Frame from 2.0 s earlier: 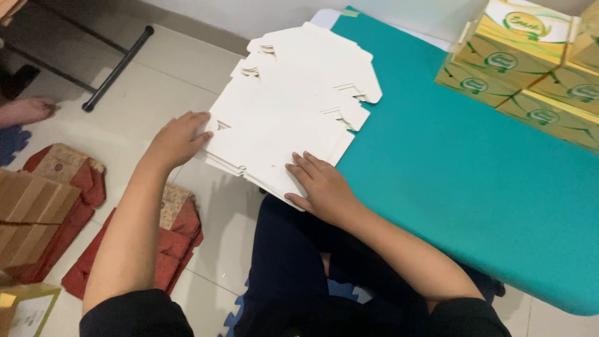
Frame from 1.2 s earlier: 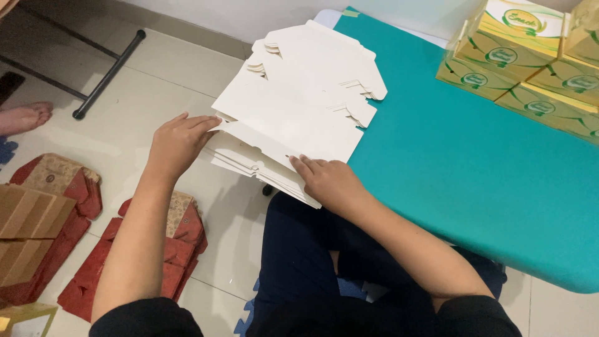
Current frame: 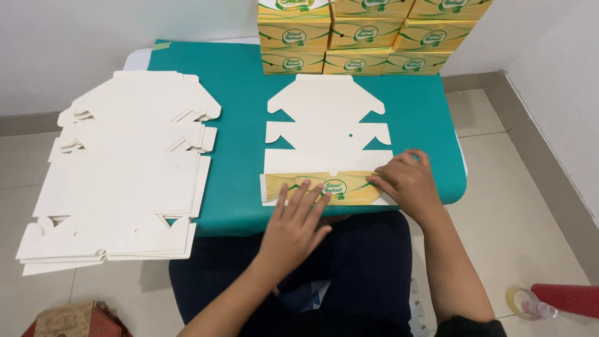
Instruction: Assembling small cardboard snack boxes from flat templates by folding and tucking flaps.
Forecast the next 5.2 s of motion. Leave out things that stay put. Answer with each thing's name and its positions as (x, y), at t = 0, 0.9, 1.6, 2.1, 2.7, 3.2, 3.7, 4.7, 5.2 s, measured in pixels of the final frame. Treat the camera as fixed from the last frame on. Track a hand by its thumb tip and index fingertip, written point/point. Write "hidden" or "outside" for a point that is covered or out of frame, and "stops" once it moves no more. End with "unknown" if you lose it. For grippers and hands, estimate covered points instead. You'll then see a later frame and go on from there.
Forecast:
white and yellow cardboard snack box template: (328, 142) (330, 143) (327, 164) (325, 148) (324, 143) (324, 143) (326, 142) (334, 143) (345, 152)
left hand: (334, 226)/(332, 192) (320, 239)/(304, 197) (326, 243)/(326, 197) (342, 221)/(330, 178) (348, 220)/(333, 177) (340, 217)/(321, 179) (312, 222)/(291, 180) (297, 183)/(280, 142) (287, 187)/(283, 162)
right hand: (370, 175)/(376, 172) (327, 212)/(332, 187) (354, 226)/(342, 204) (345, 138)/(330, 126) (367, 179)/(365, 172) (340, 186)/(336, 177) (301, 187)/(296, 176) (379, 176)/(390, 161) (398, 201)/(406, 188)

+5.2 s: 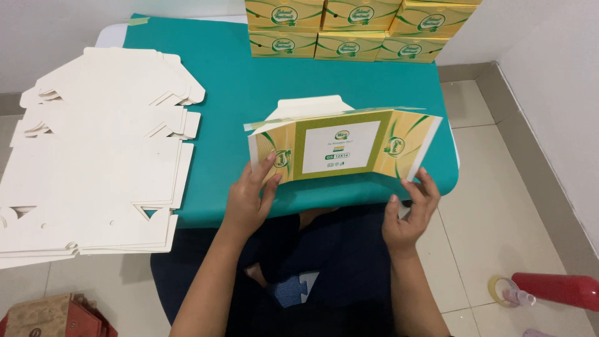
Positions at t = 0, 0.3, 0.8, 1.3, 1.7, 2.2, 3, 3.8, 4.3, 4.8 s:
white and yellow cardboard snack box template: (339, 142) (343, 124) (332, 109) (332, 113) (331, 113) (330, 113) (409, 74) (338, 136) stops
left hand: (278, 178)/(273, 152) (284, 146)/(259, 106) (339, 192)/(322, 154) (338, 207)/(322, 161) (341, 208)/(319, 160) (324, 205)/(293, 160) (312, 197)/(280, 150) (261, 178)/(266, 158) (264, 171)/(266, 164) (273, 185)/(271, 169)
right hand: (393, 194)/(402, 180) (356, 188)/(364, 161) (332, 166)/(343, 144) (335, 168)/(331, 155) (354, 168)/(351, 155) (372, 170)/(370, 159) (463, 108)/(462, 103) (287, 210)/(284, 182) (266, 198)/(273, 168) (281, 188)/(276, 169)

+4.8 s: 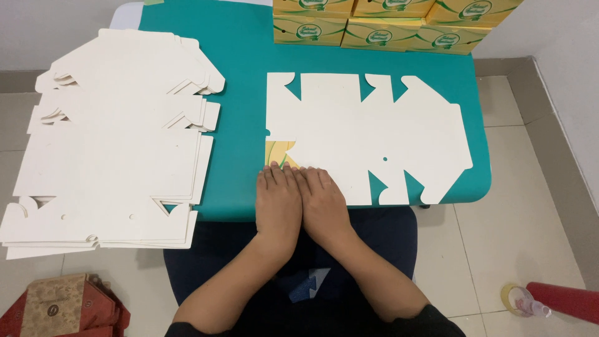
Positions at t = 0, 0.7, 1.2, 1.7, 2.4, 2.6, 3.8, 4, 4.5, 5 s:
white and yellow cardboard snack box template: (359, 138) (361, 139) (361, 132) (363, 134) (361, 128) (364, 127) (347, 127) stops
left hand: (288, 184)/(286, 166) (290, 187)/(299, 160) (296, 190)/(307, 157) (310, 183)/(306, 161) (368, 197)/(388, 162) (364, 195)/(377, 163) (367, 190)/(362, 165) stops
right hand: (298, 188)/(292, 168) (351, 204)/(344, 181) (356, 158)/(360, 156) (324, 177)/(321, 166) (372, 197)/(365, 172) (373, 211)/(369, 182) (370, 175)/(372, 164) (376, 172)/(375, 162) (380, 189)/(377, 170) (445, 167)/(447, 163)

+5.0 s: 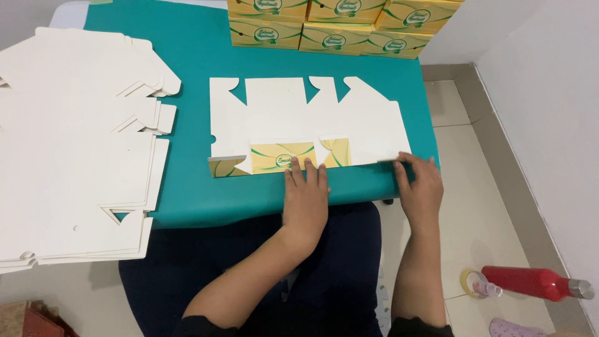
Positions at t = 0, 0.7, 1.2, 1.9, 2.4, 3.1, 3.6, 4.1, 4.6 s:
white and yellow cardboard snack box template: (305, 126) (306, 125) (306, 125) (302, 126) (301, 128) (303, 124) (294, 133) (320, 148) (330, 142)
left hand: (327, 187)/(319, 166) (341, 206)/(321, 166) (339, 207)/(320, 167) (384, 226)/(388, 160) (387, 223)/(387, 162) (403, 205)/(389, 157) (391, 204)/(395, 193) (280, 232)/(278, 226) (225, 145)/(222, 127)
right hand: (396, 163)/(398, 159) (376, 154)/(372, 149) (359, 172)/(360, 162) (385, 173)/(387, 165) (401, 164)/(398, 150) (388, 119)/(386, 108) (403, 140)/(396, 124) (344, 201)/(338, 182) (291, 192)/(281, 178)

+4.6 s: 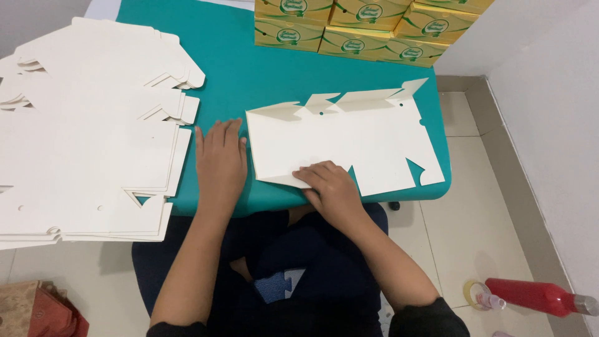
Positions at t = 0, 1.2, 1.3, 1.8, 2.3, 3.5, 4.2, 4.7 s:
left hand: (243, 139)/(240, 122) (277, 185)/(264, 163) (277, 187)/(264, 164) (275, 187)/(266, 165) (285, 189)/(279, 162) (328, 211)/(323, 167) (330, 211)/(322, 167) (326, 201)/(311, 168)
right hand: (302, 188)/(293, 174) (286, 187)/(287, 168) (278, 188)/(274, 166) (306, 205)/(305, 174) (337, 185)/(335, 168) (326, 181)/(330, 164) (328, 182)/(328, 164) (375, 197)/(374, 172)

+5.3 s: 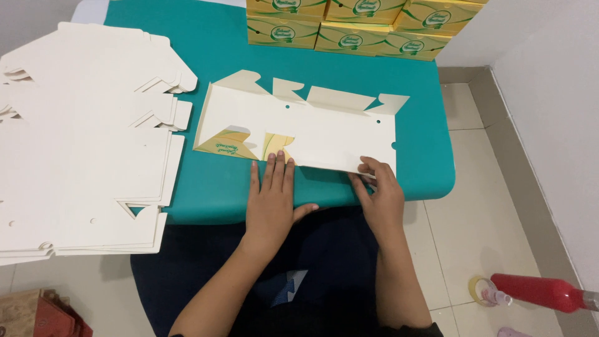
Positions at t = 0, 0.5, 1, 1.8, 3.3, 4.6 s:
white and yellow cardboard snack box template: (303, 131) (306, 131) (306, 131) (305, 131) (304, 121) (288, 67)
left hand: (320, 205)/(291, 162) (334, 205)/(306, 162) (333, 215)/(305, 163) (356, 209)/(350, 162) (334, 162)/(346, 126) (316, 93)/(327, 82)
right hand: (352, 177)/(362, 160) (350, 169)/(343, 157) (357, 191)/(340, 173) (354, 199)/(351, 178) (397, 159)/(396, 150) (347, 86)/(345, 79)

